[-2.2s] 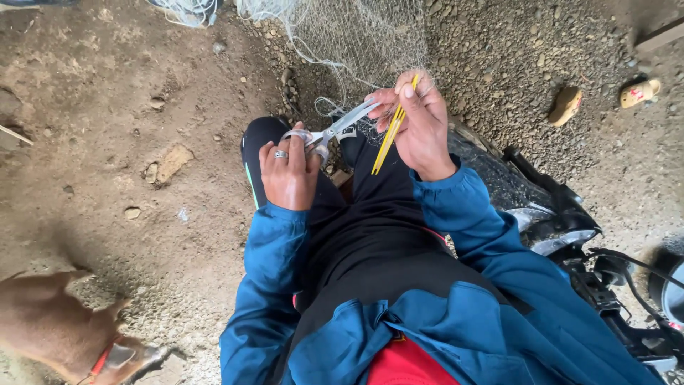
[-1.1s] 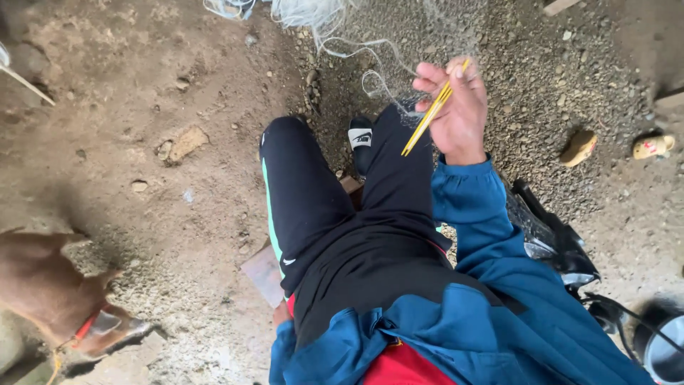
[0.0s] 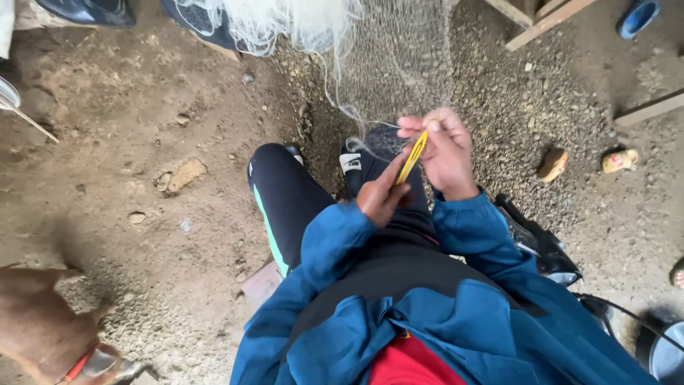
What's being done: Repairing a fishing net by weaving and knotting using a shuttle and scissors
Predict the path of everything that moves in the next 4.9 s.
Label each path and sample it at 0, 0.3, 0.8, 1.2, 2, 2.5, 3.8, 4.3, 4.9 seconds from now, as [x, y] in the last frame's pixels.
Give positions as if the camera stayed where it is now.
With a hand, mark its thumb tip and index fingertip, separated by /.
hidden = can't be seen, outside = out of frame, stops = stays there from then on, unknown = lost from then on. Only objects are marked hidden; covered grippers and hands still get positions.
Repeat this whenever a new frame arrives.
yellow netting shuttle: [413, 157] [304, 185] [260, 145] [218, 200] [169, 238] [173, 243] [177, 224] [183, 231] [212, 207]
white fishing net: [369, 59] [375, 50] [377, 49] [344, 67] [340, 80] [333, 83] [328, 98] [319, 78] [322, 48]
left hand: [406, 188]/[405, 157] [327, 191]/[332, 186] [280, 131]/[275, 123] [212, 188]/[225, 189] [169, 215]/[180, 222] [172, 217]/[192, 229] [184, 200]/[187, 200] [181, 207]/[192, 214] [226, 192]/[234, 204]
right hand: [435, 121]/[429, 122] [485, 116]/[476, 118] [539, 118]/[535, 118] [495, 102]/[493, 101] [550, 131]/[546, 125] [529, 105]/[524, 101] [507, 87]/[501, 87] [520, 84]/[517, 82] [486, 71]/[476, 74]

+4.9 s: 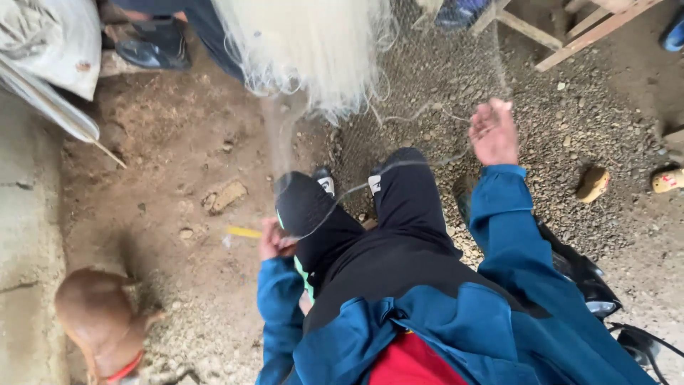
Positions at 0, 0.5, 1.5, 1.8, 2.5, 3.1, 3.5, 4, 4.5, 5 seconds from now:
yellow netting shuttle: [254, 233] [338, 196] [233, 248] [226, 249] [222, 246] [228, 238] [231, 240] [235, 240] [235, 243] [280, 220]
white fishing net: [347, 96] [331, 79] [355, 112] [347, 116] [342, 129] [345, 131] [346, 136] [352, 134] [352, 110] [331, 87]
left hand: [266, 220]/[273, 230] [360, 185]/[367, 186] [233, 224]/[243, 233] [228, 226]/[236, 234] [228, 224]/[236, 235] [234, 219]/[239, 223] [236, 219]/[241, 222] [241, 219]/[247, 226] [232, 221]/[243, 226] [296, 202]/[296, 205]
right hand: [501, 107]/[491, 110] [401, 156]/[391, 168] [537, 160]/[522, 162] [520, 154]/[506, 156] [513, 156]/[496, 161] [519, 154]/[503, 158] [521, 149]/[505, 154] [524, 150]/[510, 153] [524, 151]/[511, 150] [462, 144]/[446, 153]

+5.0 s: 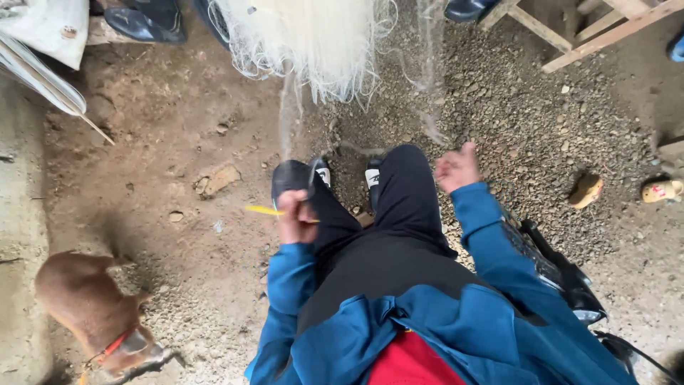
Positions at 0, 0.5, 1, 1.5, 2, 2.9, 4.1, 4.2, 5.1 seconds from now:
yellow netting shuttle: [276, 212] [299, 189] [249, 228] [248, 231] [240, 236] [232, 241] [253, 228] [257, 223] [254, 200]
white fishing net: [337, 75] [338, 88] [357, 109] [358, 111] [337, 92] [339, 90] [372, 81] [370, 79] [394, 111]
left hand: [293, 193]/[292, 196] [317, 177]/[315, 175] [250, 208]/[259, 216] [252, 214]/[254, 211] [240, 217]/[245, 215] [238, 228]/[243, 228] [253, 212]/[254, 209] [257, 208]/[258, 206] [255, 184]/[258, 185]
right hand: [467, 144]/[449, 152] [454, 158]/[456, 145] [511, 166]/[517, 156] [501, 170]/[505, 159] [487, 165]/[489, 154] [521, 159]/[504, 153] [607, 159]/[594, 156] [614, 161]/[605, 158] [598, 152]/[588, 148]

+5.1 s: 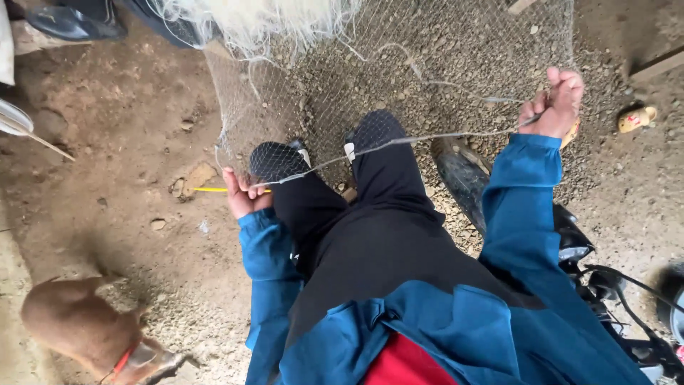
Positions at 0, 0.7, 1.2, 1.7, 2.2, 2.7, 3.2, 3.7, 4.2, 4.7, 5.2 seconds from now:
yellow netting shuttle: [229, 190] [227, 199] [245, 198] [307, 179] [335, 196] [338, 199] [340, 126] [220, 270] [258, 224] [269, 213] [267, 214]
white fishing net: [358, 70] [350, 95] [335, 101] [311, 95] [370, 61] [420, 74] [462, 61] [290, 93] [328, 66] [337, 56] [342, 86]
left hand: [226, 173]/[230, 173] [223, 183]/[226, 181] [244, 182]/[247, 181] [323, 164]/[327, 161] [339, 156]/[344, 140] [338, 165]/[355, 165] [323, 100]/[325, 94] [185, 271]/[189, 267] [230, 214]/[238, 217] [245, 202]/[248, 200] [243, 203]/[245, 202]
right hand: [574, 79]/[564, 77] [563, 79]/[552, 81] [525, 73]/[497, 70] [369, 136]/[362, 144] [582, 130]/[585, 129] [629, 166]/[622, 167] outside [466, 102]/[459, 106] [513, 106]/[506, 106] [532, 108]/[523, 108] [528, 102]/[518, 103]

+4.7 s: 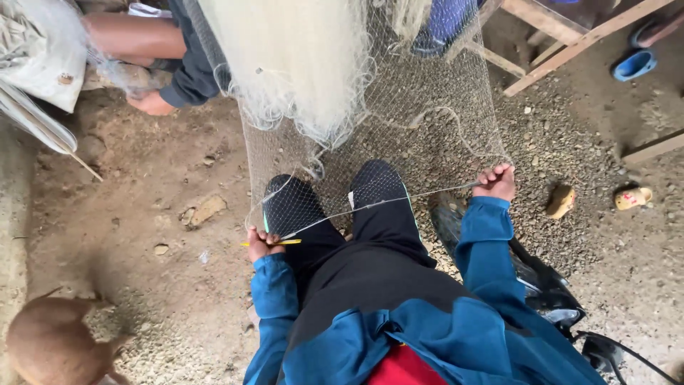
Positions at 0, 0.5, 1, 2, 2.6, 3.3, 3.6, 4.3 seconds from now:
yellow netting shuttle: [271, 243] [269, 243] [265, 243] [272, 241] [273, 244] [324, 253] [303, 251] [247, 253]
white fishing net: [347, 112] [349, 136] [346, 136] [358, 138] [351, 139] [321, 142] [330, 143] [330, 158]
left hand: [251, 230]/[254, 228] [249, 230]/[251, 229] [243, 231]/[246, 229] [250, 228]/[252, 226] [253, 229]/[256, 230] [301, 228]/[306, 226] [280, 232]/[286, 229] [220, 242]/[223, 238]
right hand: [514, 169]/[505, 168] [510, 163]/[501, 164] [508, 161]/[498, 162] [516, 164]/[506, 163] [516, 159]/[507, 159] [388, 172]/[333, 181] [414, 157]/[391, 143] [423, 183]/[415, 181]

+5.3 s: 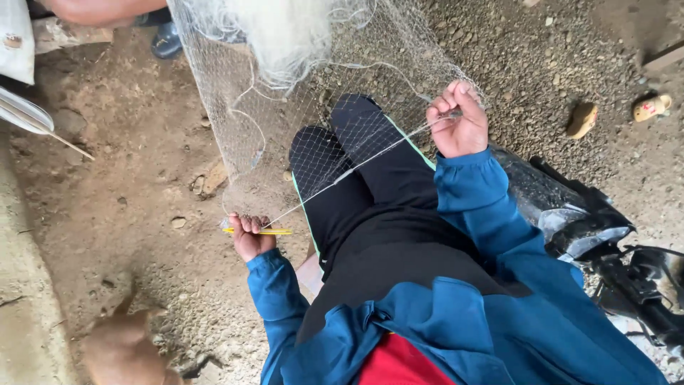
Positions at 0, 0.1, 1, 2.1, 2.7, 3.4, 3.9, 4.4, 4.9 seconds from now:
yellow netting shuttle: [258, 231] [258, 232] [285, 233] [304, 237] [314, 250] [268, 210] [314, 258] hidden hidden
white fishing net: [310, 91] [308, 95] [337, 89] [372, 72] [376, 91] [353, 77] [360, 56] [358, 55] [354, 57]
left hand: [233, 221]/[234, 218] [232, 219]/[234, 217] [262, 222]/[263, 219] [276, 225]/[280, 225] [290, 232]/[293, 236] [270, 193]/[271, 193] [244, 243]/[254, 252] [205, 295]/[185, 296] [202, 290]/[194, 303]
right hand: [459, 87]/[452, 88] [459, 94]/[454, 95] [465, 101]/[453, 99] [520, 38]/[529, 61] [526, 56]/[539, 76] [487, 65]/[492, 92] [470, 69]/[477, 93] [466, 60]/[471, 85] [460, 62]/[465, 73]

